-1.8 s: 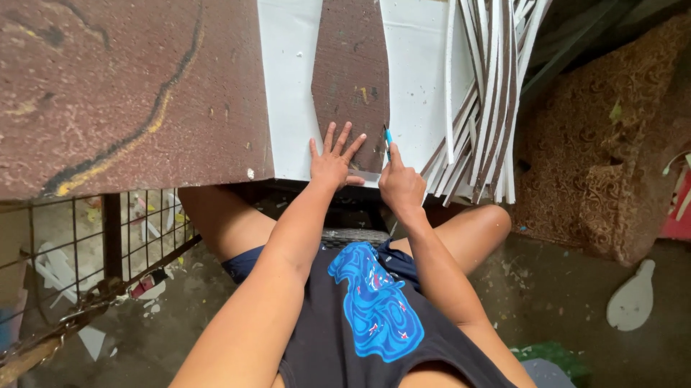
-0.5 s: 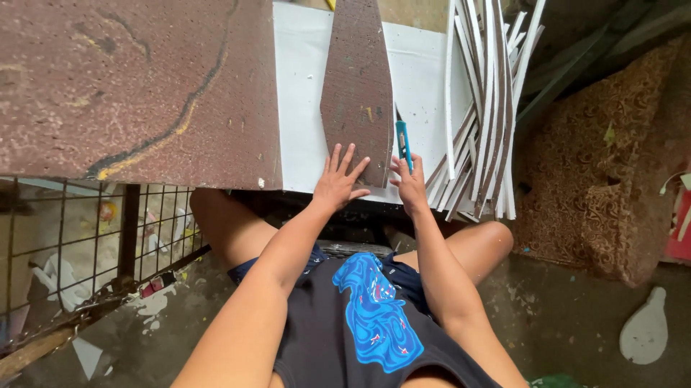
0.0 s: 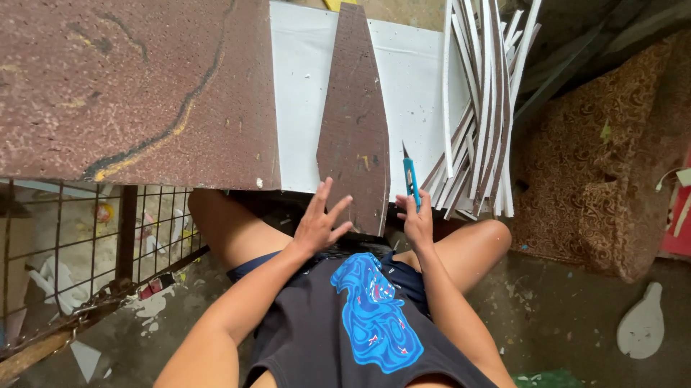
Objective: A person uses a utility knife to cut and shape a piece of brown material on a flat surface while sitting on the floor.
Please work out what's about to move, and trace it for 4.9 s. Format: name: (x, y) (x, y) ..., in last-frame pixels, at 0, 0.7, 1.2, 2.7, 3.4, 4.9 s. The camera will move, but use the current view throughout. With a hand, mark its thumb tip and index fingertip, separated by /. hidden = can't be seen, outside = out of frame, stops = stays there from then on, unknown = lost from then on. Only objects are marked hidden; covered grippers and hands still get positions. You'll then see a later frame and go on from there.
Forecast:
blue utility knife: (410, 178) (401, 161) (397, 98) (372, 41) (365, 30) (380, 117)
left hand: (353, 223)/(350, 197) (343, 182)/(339, 149) (356, 182)/(336, 132) stops
right hand: (411, 196)/(410, 191) (402, 177)/(403, 171) (398, 119)/(399, 106) (375, 60)/(376, 52) (371, 55)/(366, 34) (382, 141)/(382, 122)

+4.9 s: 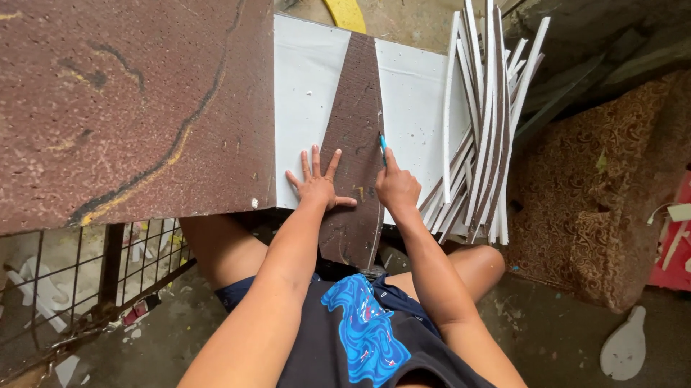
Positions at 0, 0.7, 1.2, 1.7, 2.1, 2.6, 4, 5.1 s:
blue utility knife: (383, 145) (395, 103) (377, 56) (377, 58) (374, 51) (378, 82) (402, 235) (413, 186)
thin white and brown foam strip: hidden hidden hidden hidden hidden hidden (388, 164) (407, 152)
left hand: (354, 204)/(337, 152) (354, 204)/(336, 152) (354, 204)/(335, 151) (355, 205)/(337, 151) (355, 205)/(337, 153) (355, 203)/(336, 152) (356, 204)/(338, 153) (334, 183)/(321, 163)
right hand: (385, 170)/(385, 149) (399, 127)/(404, 103) (376, 80)/(382, 58) (378, 82)/(380, 60) (379, 78)/(376, 56) (383, 107)/(380, 89) (400, 251)/(409, 237) (399, 208)/(407, 209)

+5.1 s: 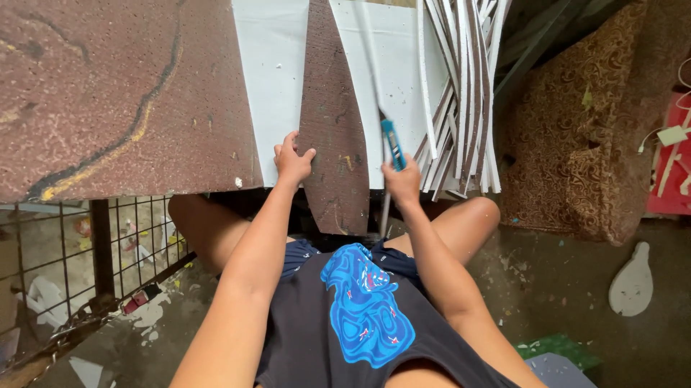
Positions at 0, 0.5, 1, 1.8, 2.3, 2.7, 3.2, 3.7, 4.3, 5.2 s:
blue utility knife: (392, 142) (420, 118) (422, 130) (514, 80) (505, 79) (409, 96) (410, 95) (373, 117) (341, 56) (325, 25)
thin white and brown foam strip: (381, 108) (417, 94) (423, 96) (489, 80) (481, 81) hidden hidden hidden hidden hidden
left hand: (314, 153)/(298, 135) (316, 154)/(299, 134) (315, 154)/(297, 135) (315, 152)/(298, 134) (316, 152)/(298, 133) (316, 152)/(298, 133) (316, 151)/(298, 133) (312, 151)/(292, 125) (328, 134)/(314, 110) (327, 132)/(313, 106)
right hand: (381, 167)/(389, 167) (426, 142)/(433, 139) (423, 153)/(432, 152) (502, 107)/(507, 109) (485, 89)/(498, 102) (419, 112)/(431, 112) (410, 119)/(417, 121) (368, 128)/(367, 140) (347, 83)/(345, 69) (331, 52)/(330, 33)

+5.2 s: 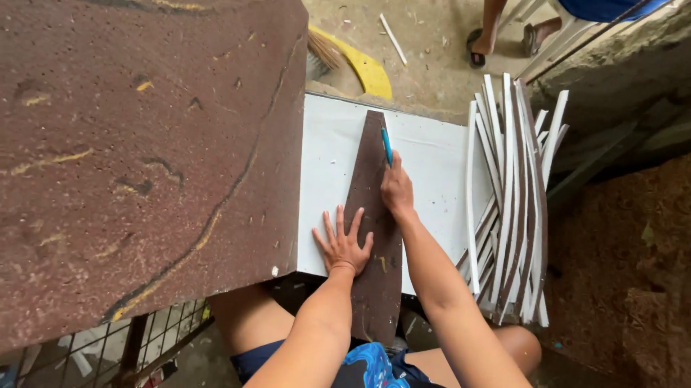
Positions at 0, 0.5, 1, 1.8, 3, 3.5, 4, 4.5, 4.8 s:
right hand: (388, 167)/(390, 150) (389, 164)/(391, 149) (390, 163)/(392, 146) (390, 164)/(393, 147) (390, 164)/(391, 136) (391, 166)/(391, 136) (393, 167)/(393, 138) stops

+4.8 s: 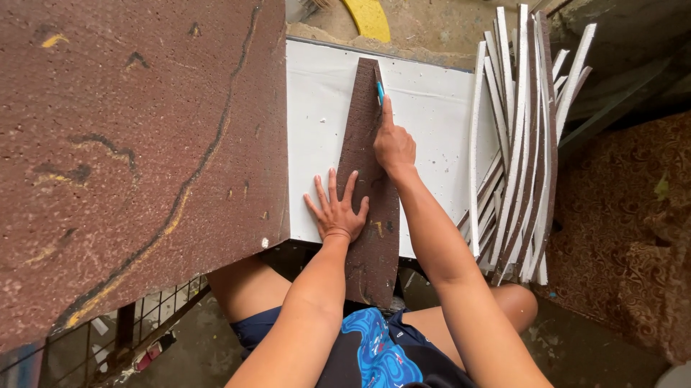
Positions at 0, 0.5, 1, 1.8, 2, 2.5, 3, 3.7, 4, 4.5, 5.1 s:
blue utility knife: (380, 93) (382, 97) (382, 100) (383, 107) (384, 110) (385, 118) (386, 124) (389, 134) (389, 137) (391, 144) (391, 150)
right hand: (387, 131)/(387, 96) (388, 135)/(387, 101) (388, 139)/(387, 105) (387, 145)/(388, 111) (388, 149)/(389, 114) (389, 154)/(390, 121) (390, 161)/(391, 128) (390, 168)/(393, 138) (391, 171)/(394, 141) (391, 179)/(395, 150) (392, 185)/(397, 155)

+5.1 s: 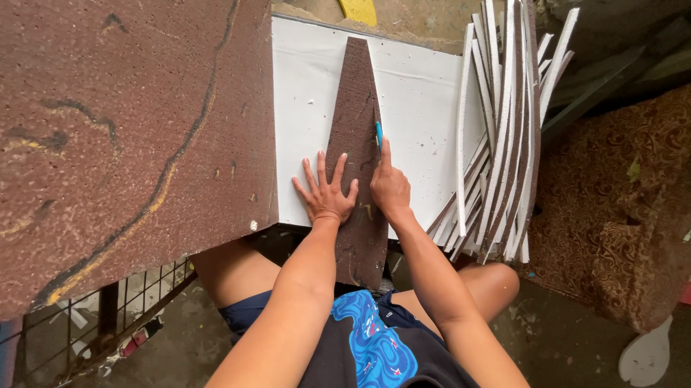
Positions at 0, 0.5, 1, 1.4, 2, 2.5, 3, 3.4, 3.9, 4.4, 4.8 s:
tapered brown foam board: (357, 164) (357, 164) (357, 164) (357, 164) (357, 164) (357, 164) (359, 173) (363, 166) (360, 139) stops
blue utility knife: (379, 133) (380, 138) (381, 143) (382, 148) (382, 153) (384, 162) (388, 168) (394, 159) (388, 127) (386, 121) (385, 122)
left hand: (356, 184)/(344, 156) (356, 184)/(344, 156) (355, 184)/(345, 156) (356, 184)/(345, 155) (356, 184)/(345, 156) (356, 184)/(345, 155) (343, 196)/(330, 168) (353, 196)/(343, 173) (360, 184)/(349, 147) (364, 221)/(349, 151) (364, 217)/(350, 149)
right hand: (380, 167)/(385, 138) (379, 172)/(384, 143) (379, 177)/(385, 149) (381, 182)/(386, 153) (382, 186)/(387, 157) (384, 193)/(389, 166) (386, 193)/(392, 168) (391, 184)/(397, 158) (391, 154)/(393, 127) stops

